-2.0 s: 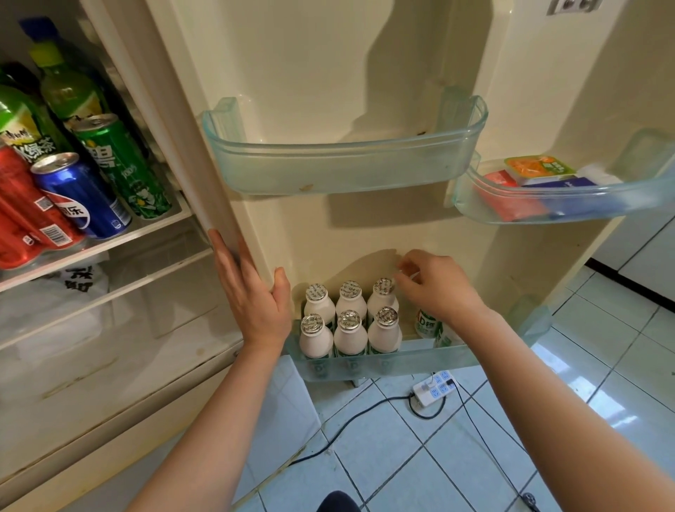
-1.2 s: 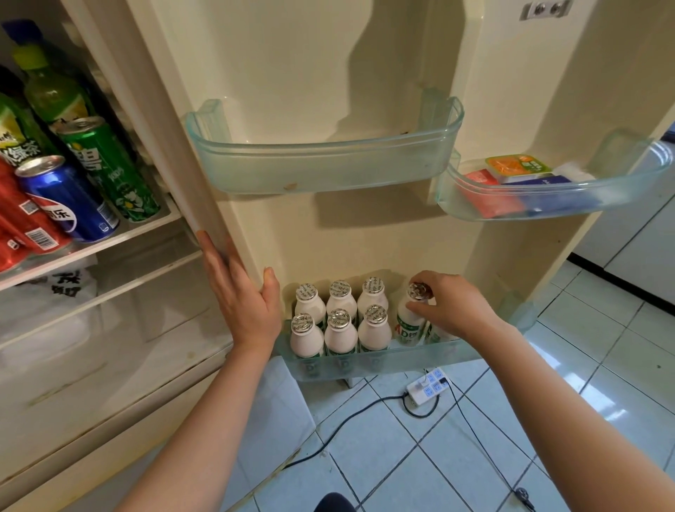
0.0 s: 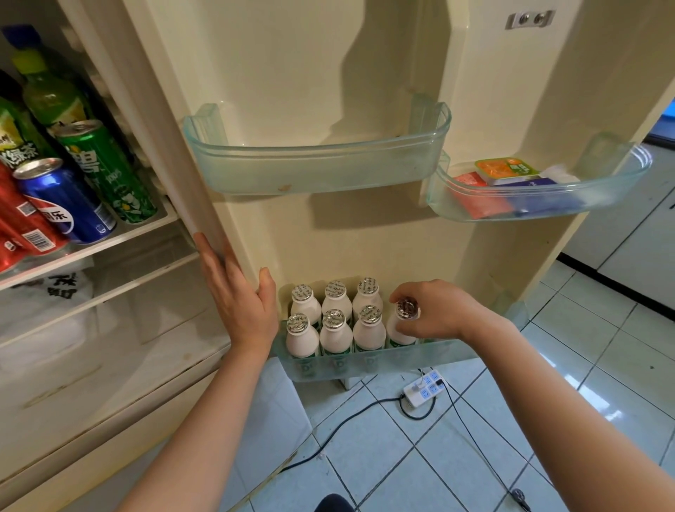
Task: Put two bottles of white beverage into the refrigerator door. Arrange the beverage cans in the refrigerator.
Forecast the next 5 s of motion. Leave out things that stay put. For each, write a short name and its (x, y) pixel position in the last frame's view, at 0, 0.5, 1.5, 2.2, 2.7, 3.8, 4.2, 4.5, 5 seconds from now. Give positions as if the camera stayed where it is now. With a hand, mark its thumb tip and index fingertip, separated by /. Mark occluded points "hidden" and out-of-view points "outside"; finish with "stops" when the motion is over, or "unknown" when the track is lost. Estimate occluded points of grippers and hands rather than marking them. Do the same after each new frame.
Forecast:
white foil-capped drink bottle: hidden (440, 321) (399, 295) (395, 295) (395, 294) (397, 296) (397, 296) hidden hidden
left hand: (262, 265)/(228, 237) (262, 266)/(229, 238) (262, 266)/(225, 238) (262, 265)/(226, 235) (263, 266)/(230, 238) (119, 388)/(125, 377) outside outside (16, 241)/(13, 222)
right hand: (397, 321)/(387, 298) (428, 297)/(428, 285) (391, 278)/(406, 272) (383, 281)/(409, 290) (388, 281)/(405, 283) (213, 307)/(203, 301) (77, 250)/(68, 234) (57, 171)/(55, 142) (78, 167)/(73, 124)

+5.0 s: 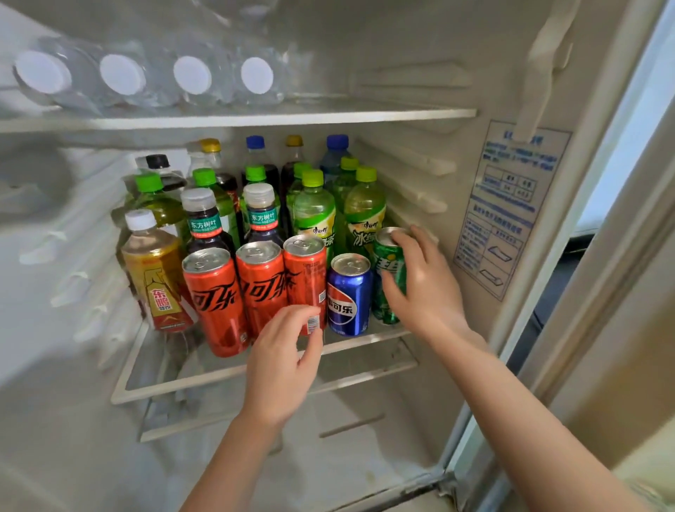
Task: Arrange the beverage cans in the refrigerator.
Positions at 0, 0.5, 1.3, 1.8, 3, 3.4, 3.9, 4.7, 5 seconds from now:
green Sprite can: (389, 274) (403, 289) (431, 326) (386, 318) (175, 293) (190, 318) (183, 311) stops
blue Pepsi can: (348, 295) (348, 295) (360, 302) (290, 330) (134, 337) (134, 337) (133, 330) (129, 342) (129, 342)
red Coca-Cola can: (306, 279) (306, 279) (306, 279) (306, 279) (306, 279) (306, 279) (306, 279) (335, 282) (367, 279)
left hand: (313, 330)/(318, 312) (330, 311)/(329, 290) (371, 326)/(362, 285) (315, 345)/(293, 301) (156, 349)/(127, 303) (181, 346)/(124, 302) (202, 347)/(143, 308) (258, 330)/(232, 302) (298, 341)/(266, 304)
right hand: (384, 272)/(394, 233) (401, 293)/(421, 268) (433, 333)/(458, 305) (388, 320)/(412, 279) (138, 277)/(154, 235) (158, 306)/(180, 265) (219, 263)/(229, 232) (324, 297)/(350, 261) (358, 293)/(380, 255)

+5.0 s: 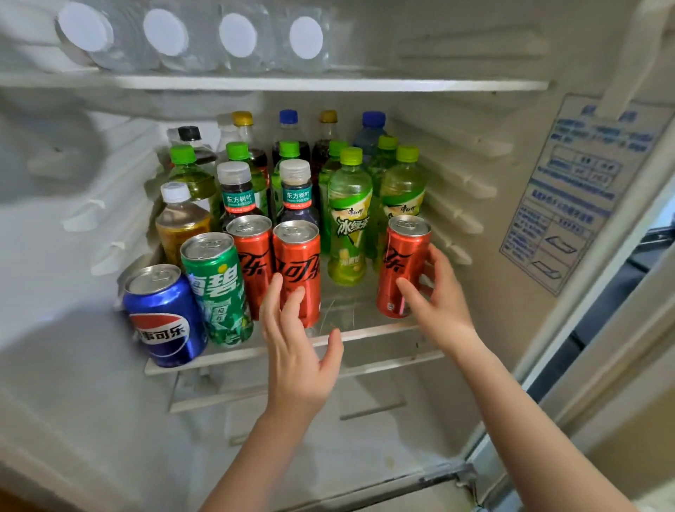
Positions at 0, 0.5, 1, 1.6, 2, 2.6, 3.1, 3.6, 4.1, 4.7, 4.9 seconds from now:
red Coca-Cola can: (403, 266) (408, 262) (410, 261) (410, 259) (409, 260) (412, 258) (413, 258) (412, 258) (418, 255) (413, 250) (413, 250)
red Coca-Cola can: (297, 272) (310, 273) (329, 271) (348, 267) (353, 267) (360, 265) (361, 263) (363, 263) (361, 274) stops
red Coca-Cola can: (253, 264) (253, 264) (253, 264) (253, 264) (253, 264) (253, 264) (253, 264) (253, 264) (264, 267) (293, 278) (305, 276)
left hand: (333, 325)/(302, 286) (338, 324)/(297, 284) (354, 304)/(311, 272) (373, 302)/(342, 280) (364, 309)/(343, 276) (376, 308)/(353, 278) (373, 306)/(357, 271) (372, 305)/(343, 263) (272, 224)/(261, 205) (315, 234)/(289, 216) (333, 233)/(298, 217)
right hand: (394, 280)/(418, 241) (387, 294)/(425, 266) (394, 299)/(422, 265) (396, 299)/(422, 256) (392, 298)/(419, 256) (389, 295)/(424, 253) (395, 295)/(422, 254) (394, 296)/(420, 253) (406, 276)/(436, 246) (400, 234)/(423, 202) (388, 223)/(397, 197)

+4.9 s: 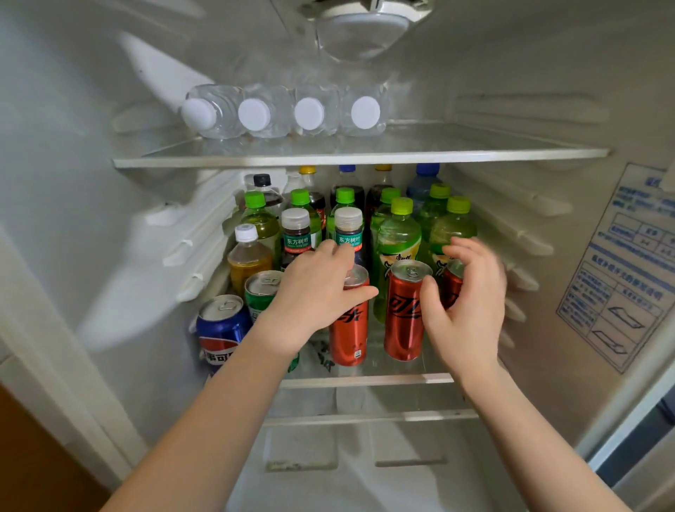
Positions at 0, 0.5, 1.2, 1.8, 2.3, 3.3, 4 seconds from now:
green Sprite can: (268, 306) (268, 306) (268, 306) (274, 325) (287, 326) (296, 316) (298, 314)
left hand: (378, 280)/(347, 262) (307, 219)/(302, 197) (306, 231)/(306, 201) (293, 301)/(288, 264) (316, 294)/(291, 272) (303, 292)/(308, 264) (256, 336)/(234, 305)
right hand: (432, 276)/(443, 251) (341, 280)/(347, 260) (342, 294)/(338, 269) (356, 294)/(339, 274) (342, 292)/(343, 269) (350, 293)/(340, 281) (334, 291)/(342, 269)

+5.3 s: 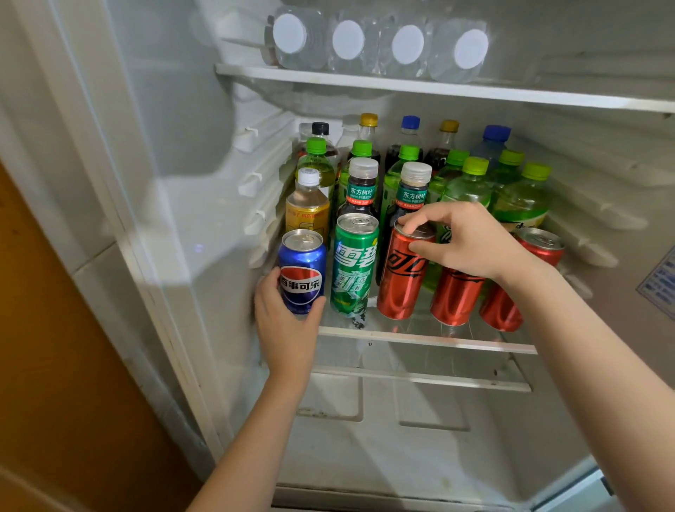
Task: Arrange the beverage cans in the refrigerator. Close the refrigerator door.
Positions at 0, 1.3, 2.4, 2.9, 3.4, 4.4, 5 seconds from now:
left hand: (322, 299)/(282, 266) (330, 310)/(321, 290) outside outside unknown
right hand: (411, 248)/(403, 234) (516, 344)/(511, 338) unknown

